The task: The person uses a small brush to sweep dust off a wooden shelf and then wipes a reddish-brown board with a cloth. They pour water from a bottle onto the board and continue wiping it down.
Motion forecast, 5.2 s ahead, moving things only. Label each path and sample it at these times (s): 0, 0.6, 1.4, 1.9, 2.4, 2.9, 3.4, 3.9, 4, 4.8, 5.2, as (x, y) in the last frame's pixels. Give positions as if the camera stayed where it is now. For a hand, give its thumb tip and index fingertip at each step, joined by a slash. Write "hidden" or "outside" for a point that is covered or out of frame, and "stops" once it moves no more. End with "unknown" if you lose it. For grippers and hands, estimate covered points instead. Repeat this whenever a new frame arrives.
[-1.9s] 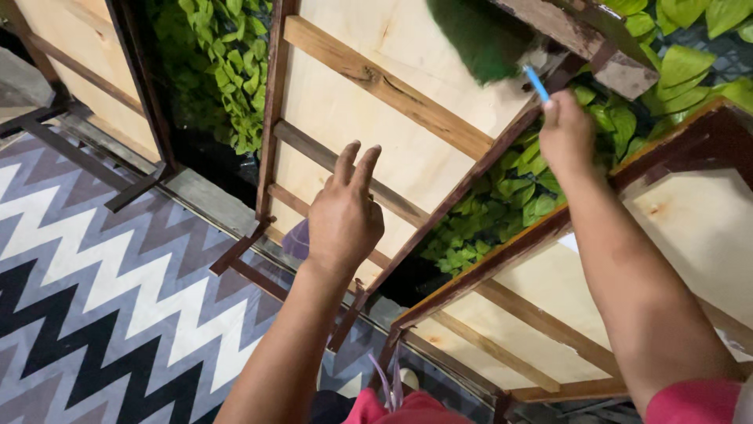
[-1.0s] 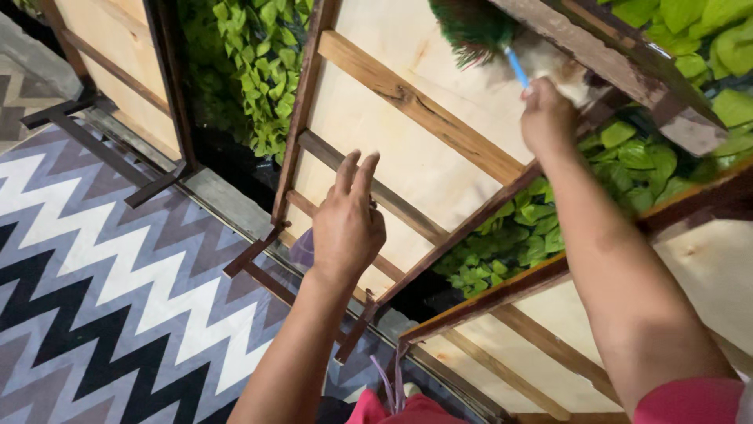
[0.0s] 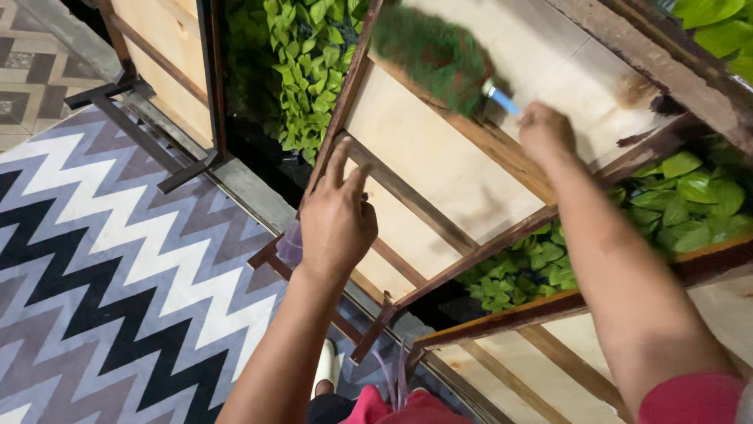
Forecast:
green feather duster with blue handle: (441, 65) (481, 38) (462, 170) (446, 221) (448, 138) (402, 173) (381, 114) (396, 150) (386, 172) (496, 295) (651, 317)
purple cloth: (291, 244) (278, 243) (349, 290) (349, 304) (313, 300) (266, 281) (231, 252) (239, 254) (244, 260) (397, 359) (445, 399)
left hand: (358, 197)/(368, 163) (339, 199)/(343, 149) (409, 251)/(418, 223) (410, 265)/(417, 233) (370, 256)/(375, 223) (329, 236)/(334, 201) (299, 213)/(306, 176) (303, 222)/(311, 184) (312, 227)/(322, 191) (467, 335)/(486, 301) (523, 383)/(549, 355)
right hand: (522, 118)/(523, 119) (512, 115)/(512, 119) (526, 238)/(526, 237) (519, 256)/(516, 259) (500, 220)/(499, 224) (456, 196)/(461, 198) (440, 163)/(444, 166) (442, 201)/(444, 200) (442, 218)/(444, 218) (596, 344)/(595, 329) (747, 411)/outside

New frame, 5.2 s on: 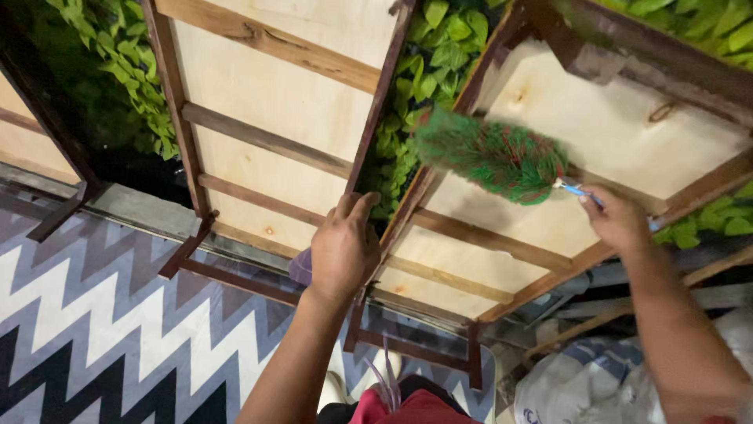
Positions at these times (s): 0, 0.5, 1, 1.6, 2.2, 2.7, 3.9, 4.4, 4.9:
green feather duster with blue handle: (500, 159) (522, 131) (511, 82) (593, 105) (678, 128) (525, 218) (452, 215) (470, 178) (444, 213)
purple cloth: (301, 266) (329, 278) (377, 283) (383, 284) (411, 277) (409, 287) (370, 319) (344, 325) (322, 318)
left hand: (363, 228)/(373, 196) (390, 229)/(400, 196) (431, 235)/(437, 199) (441, 239)/(451, 206) (472, 238)/(489, 206) (465, 254)/(478, 221) (419, 274)/(423, 241) (398, 282)/(403, 246) (379, 285)/(392, 255)
right hand: (579, 196)/(584, 189) (607, 155)/(612, 150) (574, 137)/(578, 138) (647, 160)/(650, 156) (732, 185)/(726, 189) (613, 227)/(616, 223) (510, 218)/(513, 218) (532, 214)/(537, 213) (499, 251)/(502, 250)

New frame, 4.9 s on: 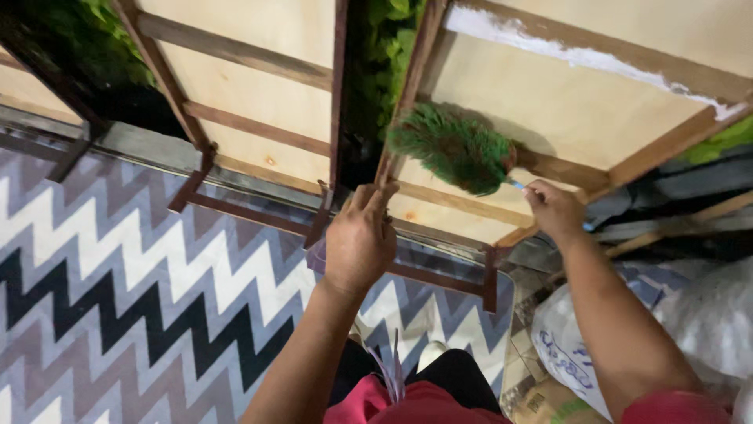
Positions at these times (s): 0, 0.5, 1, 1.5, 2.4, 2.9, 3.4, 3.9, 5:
green feather duster with blue handle: (461, 151) (434, 132) (426, 152) (443, 119) (522, 110) (516, 131) (429, 208) (386, 163) (466, 188)
purple cloth: (316, 256) (314, 214) (311, 200) (318, 207) (325, 215) (328, 215) (318, 223) (307, 228) (340, 226)
left hand: (381, 220)/(395, 185) (355, 193)/(355, 148) (348, 178)/(355, 148) (356, 185)/(362, 153) (365, 198)/(373, 162) (371, 200)/(378, 165) (357, 206)/(362, 172) (343, 204)/(344, 173) (381, 214)/(390, 183)
right hand: (524, 191)/(528, 190) (490, 173)/(496, 170) (483, 158)/(488, 153) (471, 139)/(472, 140) (555, 153)/(561, 152) (580, 146)/(584, 148) (475, 207)/(478, 206) (429, 191)/(434, 192) (514, 210)/(521, 209)

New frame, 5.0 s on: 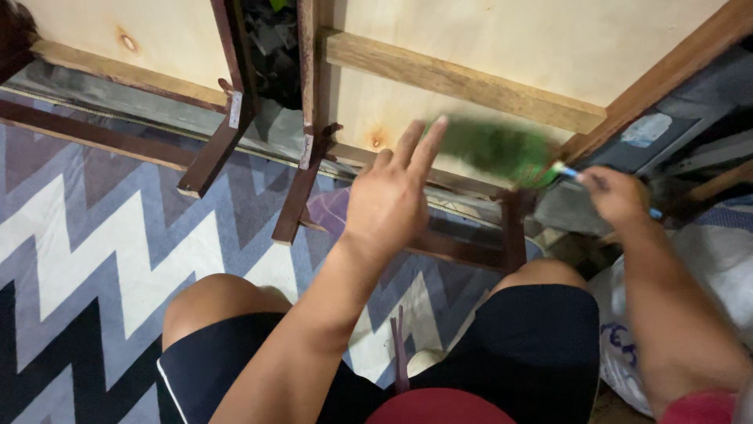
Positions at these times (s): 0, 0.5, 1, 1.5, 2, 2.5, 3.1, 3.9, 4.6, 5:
green feather duster with blue handle: (500, 151) (534, 188) (469, 188) (392, 109) (373, 72) outside outside outside outside outside
purple cloth: (329, 211) (379, 212) (327, 205) (285, 171) (156, 129) hidden hidden hidden hidden outside
left hand: (407, 188)/(433, 127) (471, 199)/(504, 145) (409, 172)/(435, 106) (367, 125)/(386, 47) (312, 40)/outside unknown
right hand: (574, 184)/(580, 183) (608, 211)/(618, 211) (537, 185)/(542, 183) (488, 122)/(494, 118) (494, 86)/(502, 91) (520, 41)/(515, 24) outside outside outside outside

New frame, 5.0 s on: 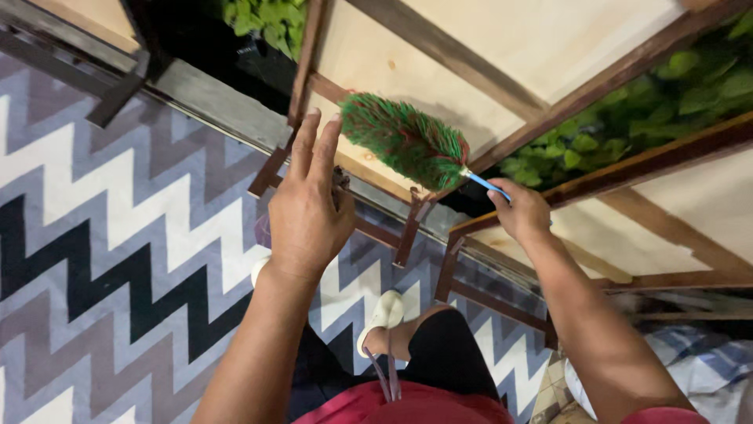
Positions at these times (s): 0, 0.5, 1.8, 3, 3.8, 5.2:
green feather duster with blue handle: (409, 143) (410, 133) (415, 115) (443, 90) (519, 87) (466, 126)
purple cloth: (264, 228) (337, 193) (336, 213) (341, 218) (356, 214) (375, 218)
left hand: (334, 191)/(334, 116) (378, 177)/(389, 134) (376, 189)/(384, 150) (378, 187)/(387, 149) (398, 191)/(414, 152) (422, 205)/(441, 169)
right hand: (490, 191)/(491, 181) (471, 174)/(473, 167) (480, 146)/(482, 139) (477, 121)/(476, 115) (549, 139)/(547, 134) (522, 181)/(522, 173)

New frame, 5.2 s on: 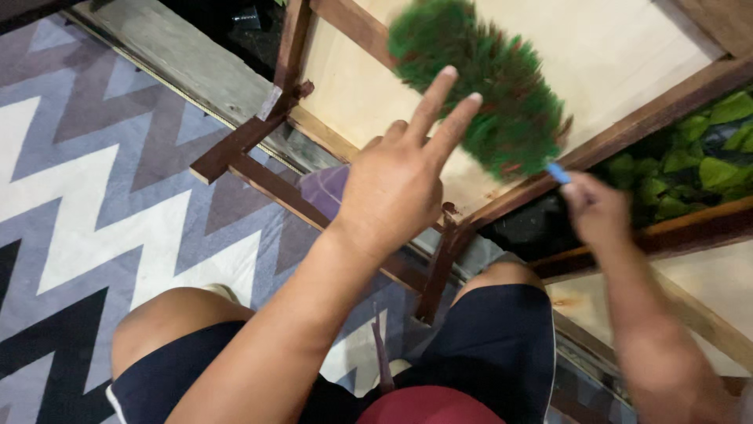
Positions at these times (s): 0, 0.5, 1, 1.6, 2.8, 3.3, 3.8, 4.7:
green feather duster with blue handle: (492, 97) (476, 147) (456, 193) (445, 184) (393, 112) (379, 104) (383, 112) (380, 162)
purple cloth: (325, 190) (313, 184) (312, 185) (305, 180) (258, 172) (231, 165) (230, 169) (236, 172)
left hand: (419, 181)/(470, 100) (405, 176)/(447, 98) (401, 175)/(445, 107) (394, 166)/(436, 83) (369, 131)/(368, 36) (329, 102)/(338, 13) (331, 110)/(335, 25) (337, 124)/(346, 39)
right hand: (566, 187)/(567, 176) (533, 208)/(535, 210) (528, 220)/(534, 221) (501, 214)/(506, 214) (442, 156)/(454, 169) (417, 152)/(421, 160) (435, 162)/(436, 166) (424, 185)/(425, 194)

